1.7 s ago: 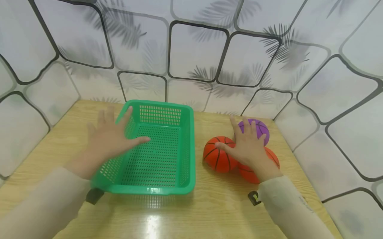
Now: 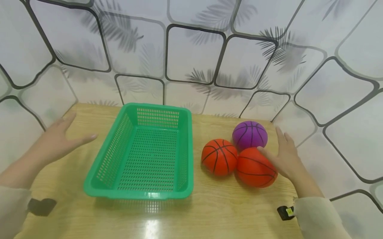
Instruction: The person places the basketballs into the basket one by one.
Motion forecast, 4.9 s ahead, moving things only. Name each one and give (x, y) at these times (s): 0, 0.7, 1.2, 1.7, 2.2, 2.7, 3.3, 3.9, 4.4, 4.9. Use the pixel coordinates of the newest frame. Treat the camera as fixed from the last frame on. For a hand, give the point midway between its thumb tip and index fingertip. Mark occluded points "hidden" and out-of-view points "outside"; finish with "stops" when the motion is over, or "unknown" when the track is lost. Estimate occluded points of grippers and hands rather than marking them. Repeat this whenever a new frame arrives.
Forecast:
orange basketball: (257, 167) (257, 167) (257, 167) (257, 167) (257, 168) (277, 156) (274, 129) (232, 118) (199, 115) (170, 109)
left hand: (84, 122) (91, 140) (99, 146) (104, 148) stops
right hand: (268, 136) (267, 152) (266, 159) (264, 161) (263, 162) (285, 151) (282, 127) (240, 115) (207, 111) (176, 104)

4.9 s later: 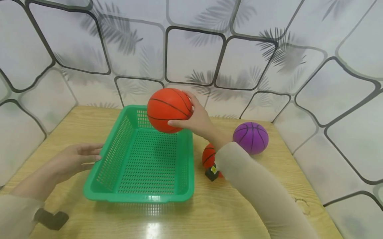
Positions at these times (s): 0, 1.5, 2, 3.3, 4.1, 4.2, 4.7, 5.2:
orange basketball: (170, 110) (143, 126) stops
right hand: (176, 105) (145, 120) (146, 121) (180, 97) (223, 104) (228, 105) (245, 114) (253, 128)

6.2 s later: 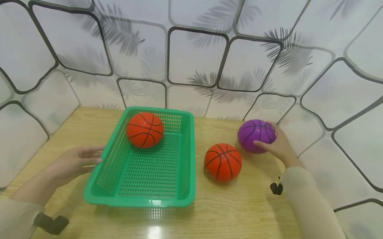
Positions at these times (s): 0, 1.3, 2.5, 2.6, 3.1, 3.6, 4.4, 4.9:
purple basketball: (257, 136) (226, 111) (161, 126) (156, 129) (138, 146) (135, 164) (133, 170) (134, 167)
right hand: (260, 132) (232, 107) (165, 120) (160, 123) (141, 140) (136, 157) (134, 166) (140, 155)

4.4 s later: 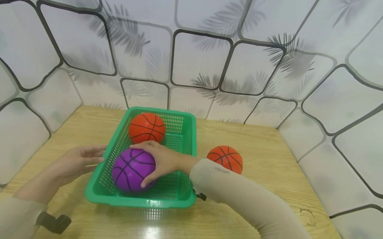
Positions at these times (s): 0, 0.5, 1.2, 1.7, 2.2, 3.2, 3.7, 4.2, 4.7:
orange basketball: (224, 162) (224, 162) (224, 162) (224, 162) (224, 162) (224, 162) (227, 166) (230, 166) (238, 149)
right hand: (136, 165) (143, 155) (167, 128) (194, 121) (216, 127) (230, 155) (229, 161) (232, 160) (241, 144)

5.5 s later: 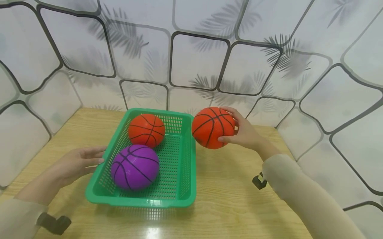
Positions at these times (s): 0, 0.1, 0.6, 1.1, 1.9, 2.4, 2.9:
orange basketball: (214, 127) (209, 127) (186, 131) (174, 138) (169, 140) (170, 145) (170, 147)
right hand: (219, 123) (214, 123) (191, 126) (177, 133) (172, 137) (176, 143) (177, 147)

